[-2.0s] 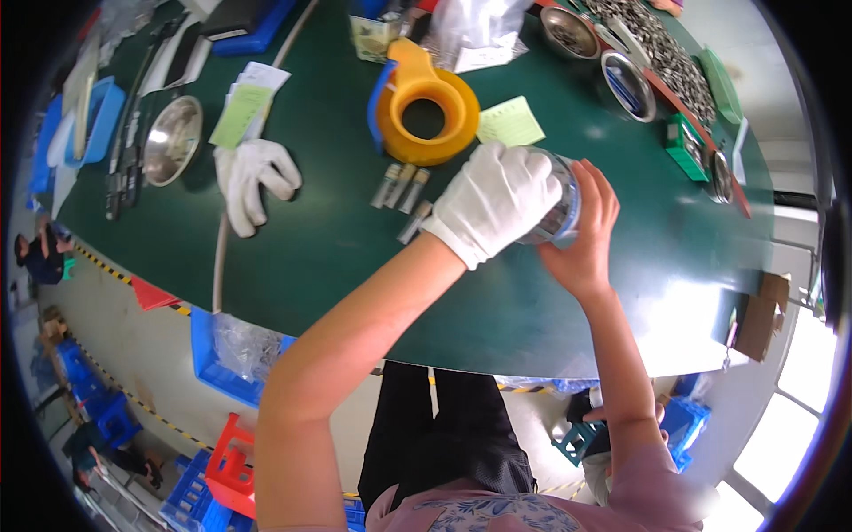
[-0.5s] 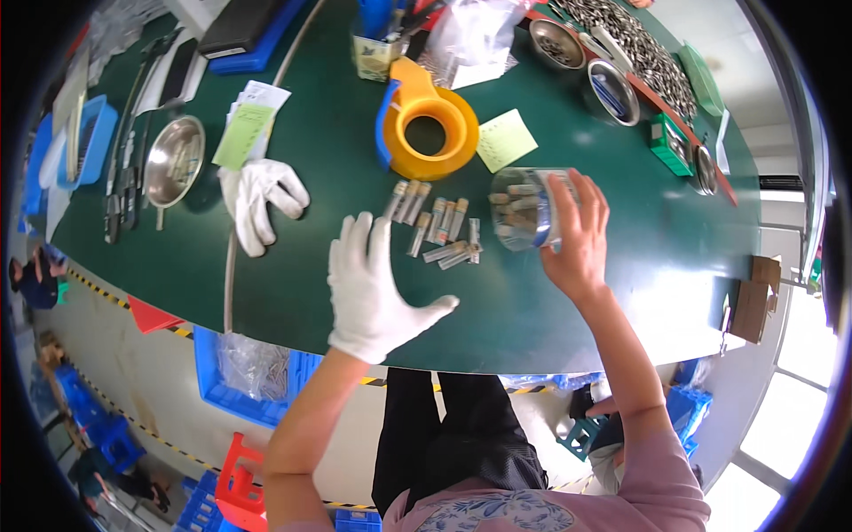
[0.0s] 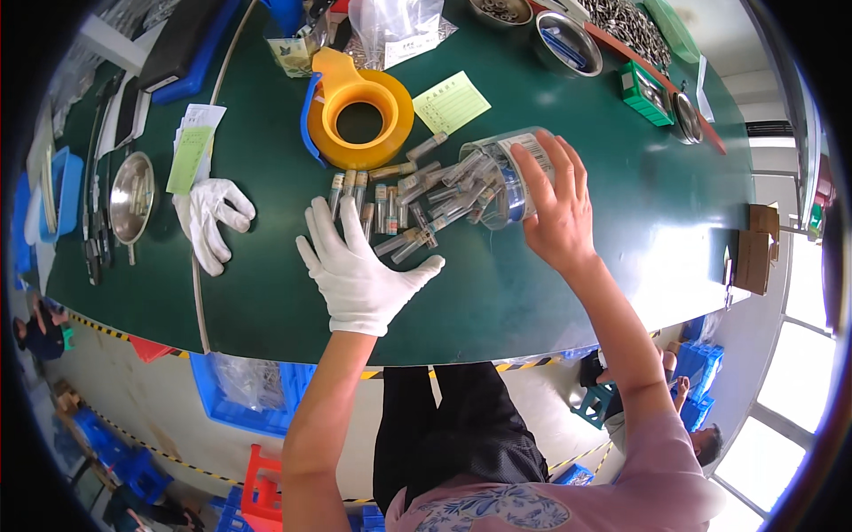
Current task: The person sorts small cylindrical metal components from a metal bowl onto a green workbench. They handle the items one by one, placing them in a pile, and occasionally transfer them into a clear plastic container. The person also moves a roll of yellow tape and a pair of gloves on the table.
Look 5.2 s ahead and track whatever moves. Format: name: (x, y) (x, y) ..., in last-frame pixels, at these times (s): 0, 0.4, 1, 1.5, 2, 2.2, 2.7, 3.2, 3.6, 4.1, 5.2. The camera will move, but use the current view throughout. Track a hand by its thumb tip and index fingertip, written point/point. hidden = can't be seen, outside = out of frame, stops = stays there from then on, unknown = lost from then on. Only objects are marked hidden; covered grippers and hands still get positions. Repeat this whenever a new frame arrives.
clear plastic jar: (506, 178) (543, 182) (604, 178) (595, 179) stops
steel bowl of small tubes: (132, 197) (132, 197) (132, 197) (132, 197) (132, 197) (132, 197) (149, 200) (138, 201) (146, 200) (131, 197) (131, 197)
left hand: (425, 260)/(347, 190) (392, 248)/(330, 192) (295, 193)/(275, 174) (216, 271)/(193, 262) (152, 329)/(179, 332) (154, 333)/(184, 331) (156, 335)/(186, 334) (160, 339)/(190, 335) (163, 338)/(190, 340) (175, 331)/(191, 344) (278, 271)/(238, 252)
right hand: (546, 203)/(518, 146) (571, 212)/(561, 152) (573, 206)/(623, 178) (561, 241)/(597, 219) (417, 214)/(404, 190) (200, 184)/(176, 179) (179, 179)/(161, 183) (166, 163)/(159, 165) (183, 171)/(174, 173) (185, 117)/(160, 120) (525, 214)/(525, 173)

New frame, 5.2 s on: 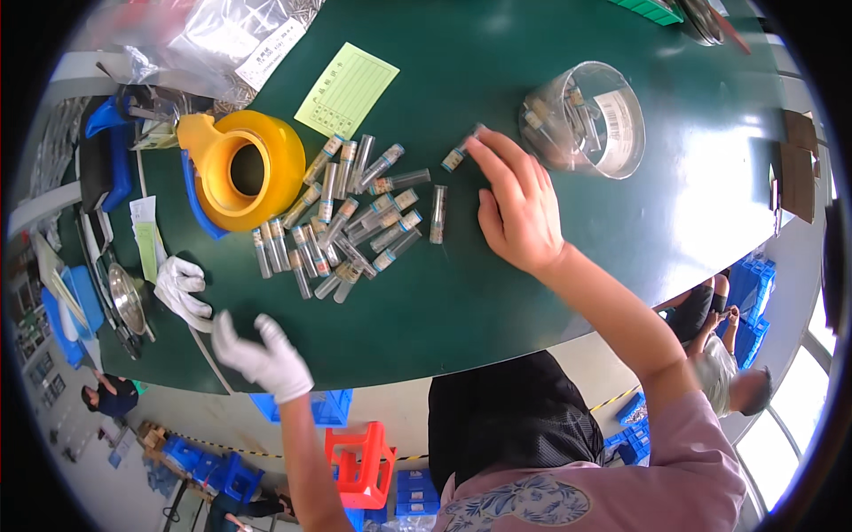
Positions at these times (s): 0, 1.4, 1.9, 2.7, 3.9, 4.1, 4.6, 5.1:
small clear tube with label: (462, 149) (587, 127) hidden hidden hidden hidden hidden hidden
small clear tube with label: (438, 214) (576, 133) hidden hidden hidden hidden hidden hidden
left hand: (256, 318)/(217, 315) (347, 273)/(273, 239) (364, 266)/(275, 237) (338, 280)/(266, 266) (156, 260)/(152, 258) (140, 254)/(138, 254) (156, 344)/(170, 343) (203, 331)/(210, 334)
right hand: (492, 192)/(471, 145) (606, 138)/(597, 108) (501, 257)/(477, 241) (445, 294)/(419, 277) (387, 306)/(387, 288) unknown

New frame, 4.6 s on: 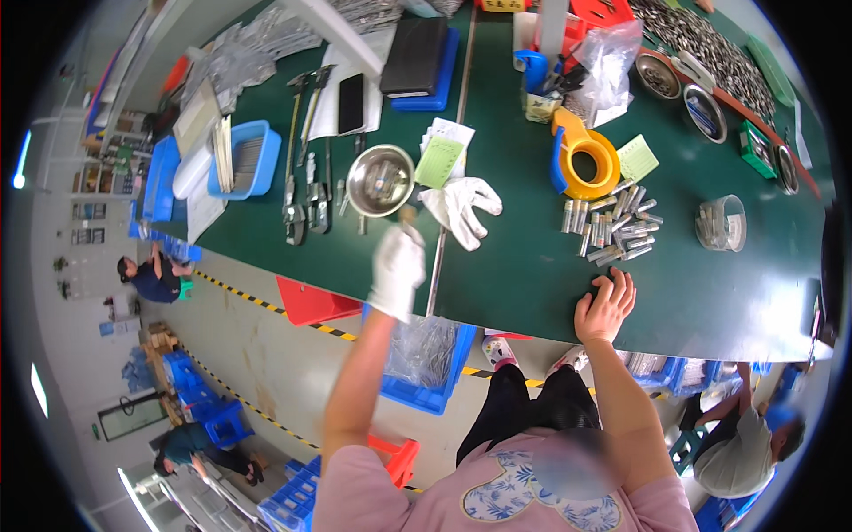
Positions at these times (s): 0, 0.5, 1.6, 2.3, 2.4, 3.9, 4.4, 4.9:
left hand: (399, 230)/(411, 239) (440, 250)/(446, 255) (484, 301)/(486, 303) (603, 453)/(600, 453) (603, 453)/(599, 452) (481, 274)/(475, 277) (481, 282)/(475, 287) (472, 280)/(466, 284)
right hand: (589, 295)/(598, 281) (593, 286)/(602, 272) (568, 277)/(586, 263) (609, 462)/(611, 459) (610, 461)/(612, 458) (686, 324)/(699, 302) (684, 332)/(697, 308) (679, 334)/(693, 308)

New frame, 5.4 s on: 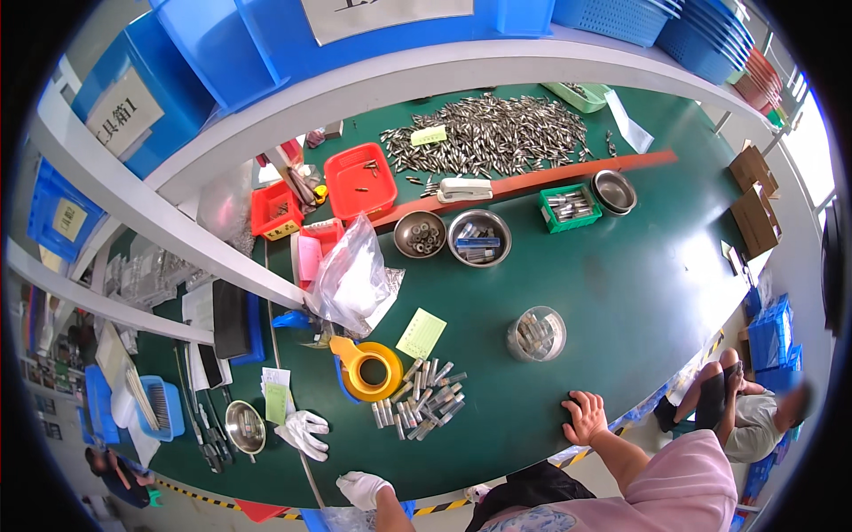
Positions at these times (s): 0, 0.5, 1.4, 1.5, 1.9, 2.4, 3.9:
right hand: (564, 428)/(564, 403) (562, 432)/(563, 407) (559, 429)/(560, 405) (560, 427)/(561, 403) (566, 419)/(567, 396) (477, 145)/(474, 139) (496, 149)/(487, 137)

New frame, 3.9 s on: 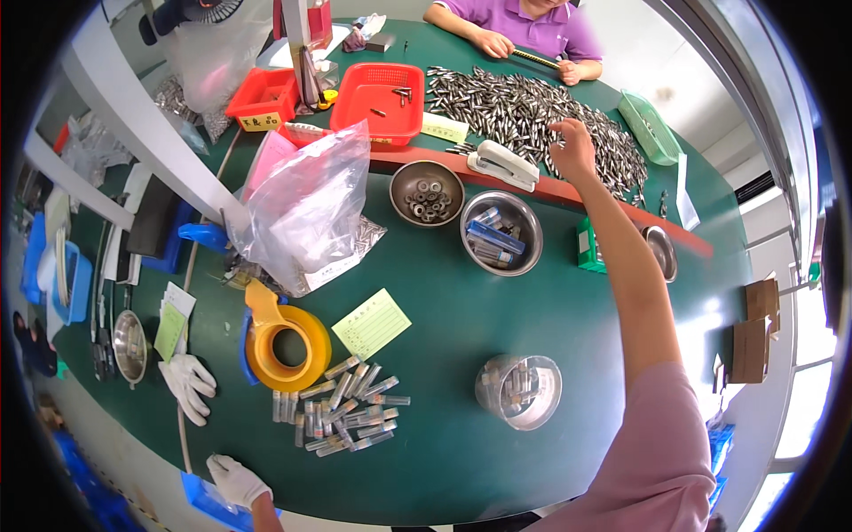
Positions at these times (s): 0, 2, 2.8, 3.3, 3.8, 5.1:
left hand: (216, 453)/(213, 453) outside outside outside (280, 481)/(270, 469) unknown
right hand: (559, 145)/(554, 128) (437, 481)/(423, 479) (465, 360)/(464, 346) (446, 357)/(449, 353) (419, 476)/(419, 469) (426, 434)/(440, 423)

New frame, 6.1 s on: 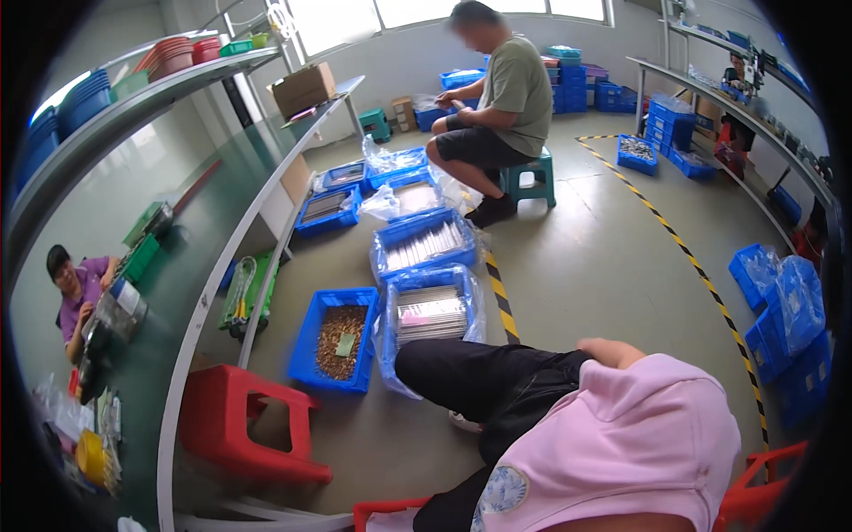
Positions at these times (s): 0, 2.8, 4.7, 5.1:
left hand: (127, 523)/(127, 524) (123, 507)/(140, 520) unknown
right hand: (589, 342)/(591, 340) (178, 303)/(175, 303) (169, 338)/(176, 332) (185, 335)/(183, 332)

